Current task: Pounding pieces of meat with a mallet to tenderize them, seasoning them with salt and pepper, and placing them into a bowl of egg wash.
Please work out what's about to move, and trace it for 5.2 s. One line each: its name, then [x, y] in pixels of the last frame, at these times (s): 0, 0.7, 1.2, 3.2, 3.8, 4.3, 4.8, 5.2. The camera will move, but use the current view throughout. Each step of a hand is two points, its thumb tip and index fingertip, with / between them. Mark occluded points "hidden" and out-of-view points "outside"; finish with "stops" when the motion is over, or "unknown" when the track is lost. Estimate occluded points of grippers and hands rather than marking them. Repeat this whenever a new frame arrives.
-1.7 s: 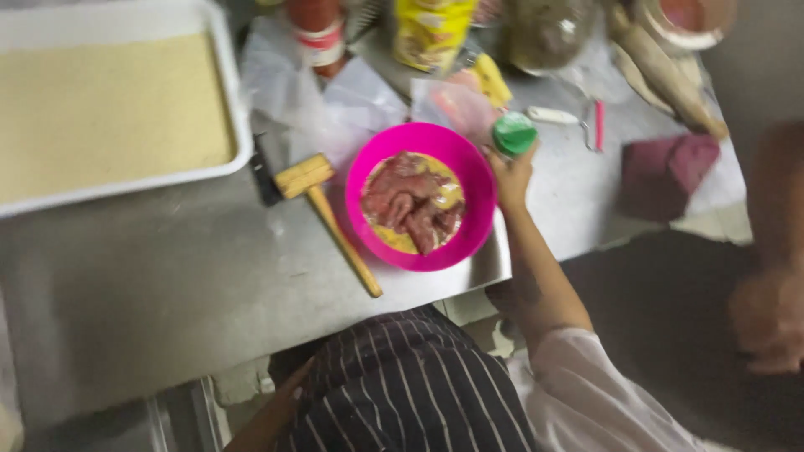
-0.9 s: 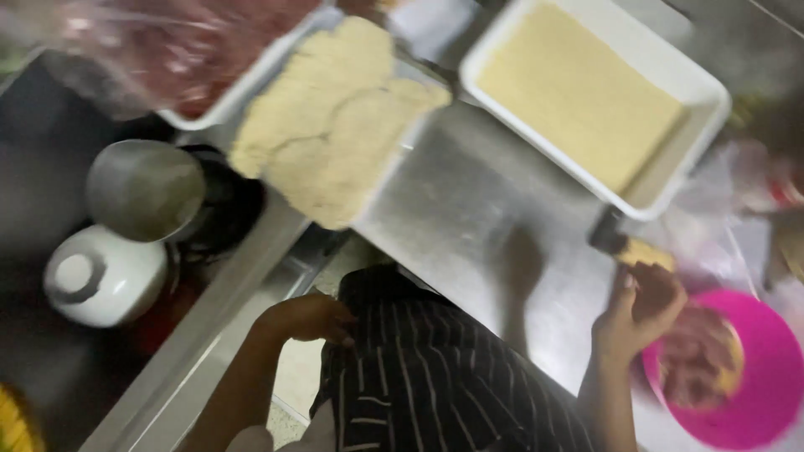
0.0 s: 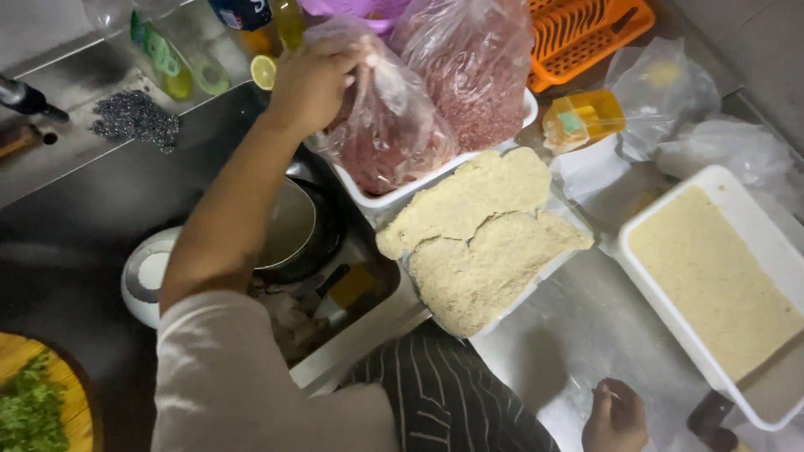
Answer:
long slice of raw meat: hidden hidden [326, 98] [314, 70] [317, 69] [411, 100] [568, 150] [635, 328]
left hand: [337, 79]/[362, 50] [367, 122]/[355, 99] [314, 81]/[322, 64] [312, 84]/[312, 75] [287, 39]/[305, 27] unknown
right hand: [604, 384]/[605, 381] [575, 382]/[574, 378] [575, 410]/[575, 405] [541, 411]/[547, 404] [571, 409]/[568, 405] [559, 366]/[559, 357] [603, 284]/[649, 251] [645, 378]/[646, 376]

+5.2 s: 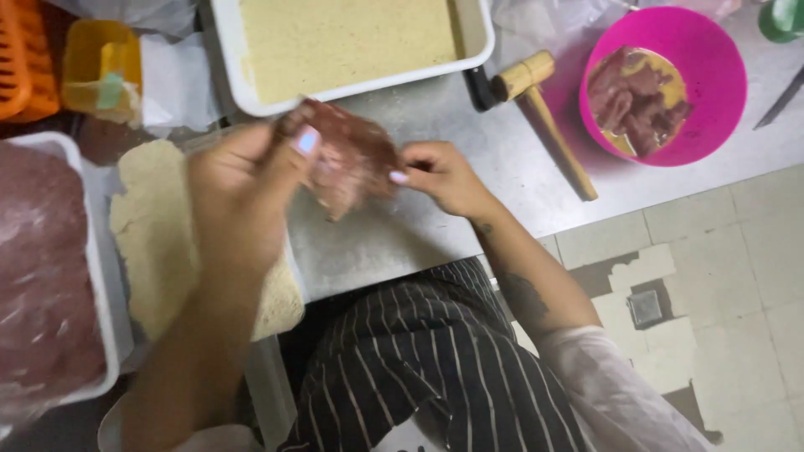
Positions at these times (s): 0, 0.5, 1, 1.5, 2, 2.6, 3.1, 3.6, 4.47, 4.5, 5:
wooden mallet: [539, 107] [539, 107] [539, 107] [545, 104] [579, 111] [653, 131] [471, 157] [392, 164] [382, 213] [374, 218] [401, 227]
long slice of raw meat: [349, 153] [415, 178] stops
clear plastic sheet: [546, 23] [546, 23] [546, 23] [546, 23] [546, 23] outside [394, 167] [378, 186] stops
left hand: [312, 135]/[321, 150] [337, 239]/[331, 216] [385, 178]/[382, 158] [388, 161]/[367, 143] [511, 10]/outside [483, 55]/[460, 17] [345, 213]/[315, 191] [348, 260]/[322, 218] [281, 245]/[256, 212] [283, 245]/[258, 212] [294, 247]/[272, 213]
right hand: [391, 178]/[392, 174] [474, 147]/[469, 128] [492, 224]/[481, 189] [571, 184]/[574, 171] [604, 194]/[593, 190] [660, 227]/[615, 242] [521, 239]/[509, 257] [430, 225]/[435, 246] [430, 268]/[429, 287] [429, 266]/[431, 289] [446, 278]/[445, 298]

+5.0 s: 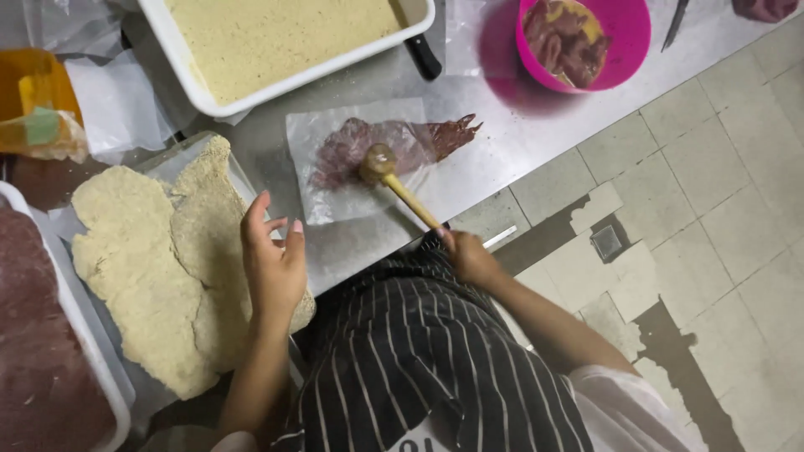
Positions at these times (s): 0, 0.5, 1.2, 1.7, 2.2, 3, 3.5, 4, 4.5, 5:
wooden mallet: [394, 185] [376, 156] [437, 125] [427, 165] [438, 189] [503, 114] [483, 120] [497, 123] [461, 152] [477, 161]
clear plastic sheet: [358, 159] [358, 159] [358, 159] [358, 159] [358, 159] [406, 143] stops
left hand: [296, 224]/[266, 195] [319, 225]/[293, 193] [342, 224]/[322, 194] [339, 223]/[321, 193] [374, 211]/[358, 173] [470, 227]/[465, 166] [418, 244]/[418, 195] [413, 241]/[416, 195] [422, 238]/[406, 189] [397, 212]/[376, 189]
right hand: [446, 227]/[448, 250] [428, 199]/[436, 224] [478, 173]/[474, 207] [472, 212]/[473, 241] [488, 226]/[485, 260] [513, 196]/[503, 222] [502, 198]/[493, 216] [524, 195]/[513, 221] [504, 211]/[507, 246] [519, 223]/[511, 249]

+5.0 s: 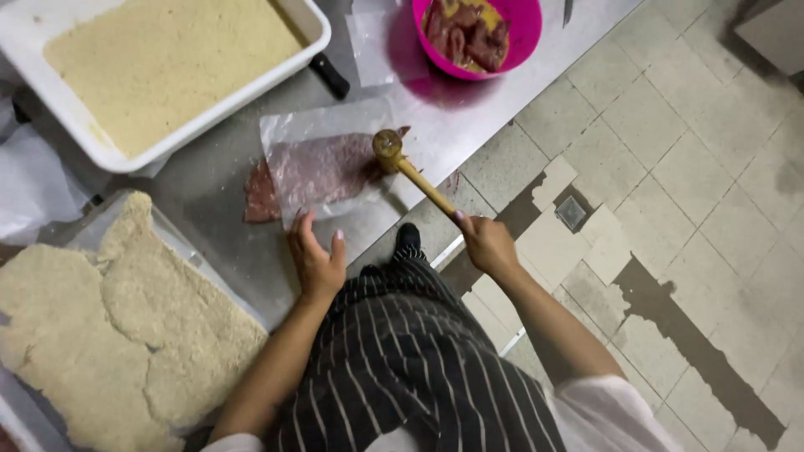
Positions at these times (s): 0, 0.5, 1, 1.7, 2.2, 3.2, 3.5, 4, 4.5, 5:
wooden mallet: [404, 166] [477, 147] [428, 76] stops
salt shaker with green lid: hidden hidden outside outside [386, 4] [320, 44] [372, 13] [376, 19] [416, 18] outside
long slice of raw meat: [322, 171] [322, 171] [322, 171] [322, 171] [322, 171] [325, 158] [327, 159] [361, 155] [375, 155] [383, 152]
clear plastic sheet: [327, 159] [337, 147] outside [367, 4] stops
left hand: [339, 230]/[313, 212] [389, 192]/[383, 163] outside [331, 132]/[319, 123] [278, 233]/[263, 230] [262, 169]/[248, 182] [276, 166]/[272, 174] [422, 152]/[395, 146] [341, 179]/[326, 180] [354, 143]/[352, 147]
right hand: [458, 216]/[458, 243] [510, 200]/[504, 224] [500, 105]/[506, 88] outside [415, 11]/[353, 22] [364, 43]/[300, 31] [424, 19]/[360, 7] [421, 20]/[351, 20] [443, 21]/[372, 23] [462, 16]/[396, 10]

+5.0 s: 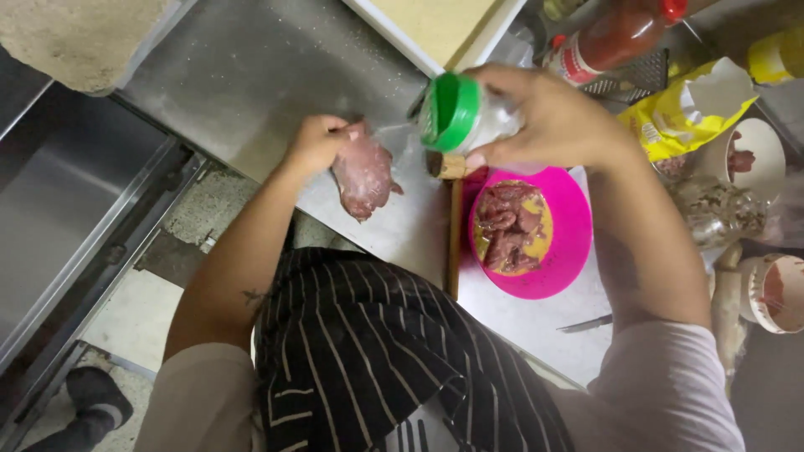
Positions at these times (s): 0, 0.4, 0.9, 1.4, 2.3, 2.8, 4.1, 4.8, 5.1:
salt shaker with green lid: [475, 116] [518, 62] [434, 79] [558, 68] [645, 297] [642, 281] hidden hidden hidden
long slice of raw meat: [363, 171] [365, 100] [345, 139] [361, 142] [350, 144] [591, 195] hidden hidden hidden
left hand: [356, 132]/[354, 134] [367, 147]/[406, 109] [337, 217]/[336, 191] [356, 134]/[341, 106] [365, 146]/[362, 139] [554, 184]/[553, 170] [359, 202]/[359, 188] outside outside
right hand: [475, 160]/[457, 89] [504, 122]/[505, 15] [447, 123]/[427, 45] [536, 127]/[569, 42] [593, 278]/[634, 308] [586, 262]/[626, 286] [519, 179]/[500, 180] [235, 87]/[238, 87] [222, 77]/[226, 109]

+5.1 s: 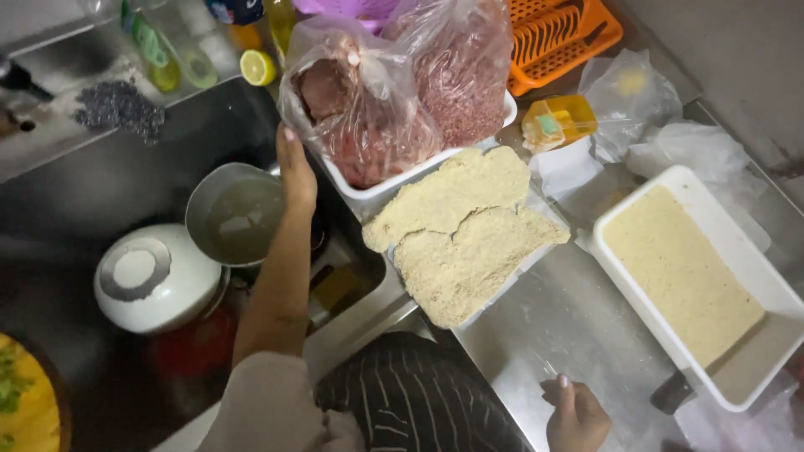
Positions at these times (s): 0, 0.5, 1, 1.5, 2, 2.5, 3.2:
clear plastic bag of meat slices: [358, 107] [358, 107] [377, 118] [370, 116] [359, 102] [369, 120] [372, 119]
left hand: [289, 135]/[284, 128] [346, 102]/[344, 80] [340, 77]/[344, 65] [322, 40]/[322, 29] [284, 97]/[285, 102] [314, 154]/[315, 136] [324, 146]/[324, 138]
right hand: [561, 374]/[544, 386] [527, 345]/[516, 360] [515, 324]/[510, 334] [396, 187]/[393, 151] [328, 130]/[327, 114] [324, 175]/[319, 158] [334, 180]/[340, 173]

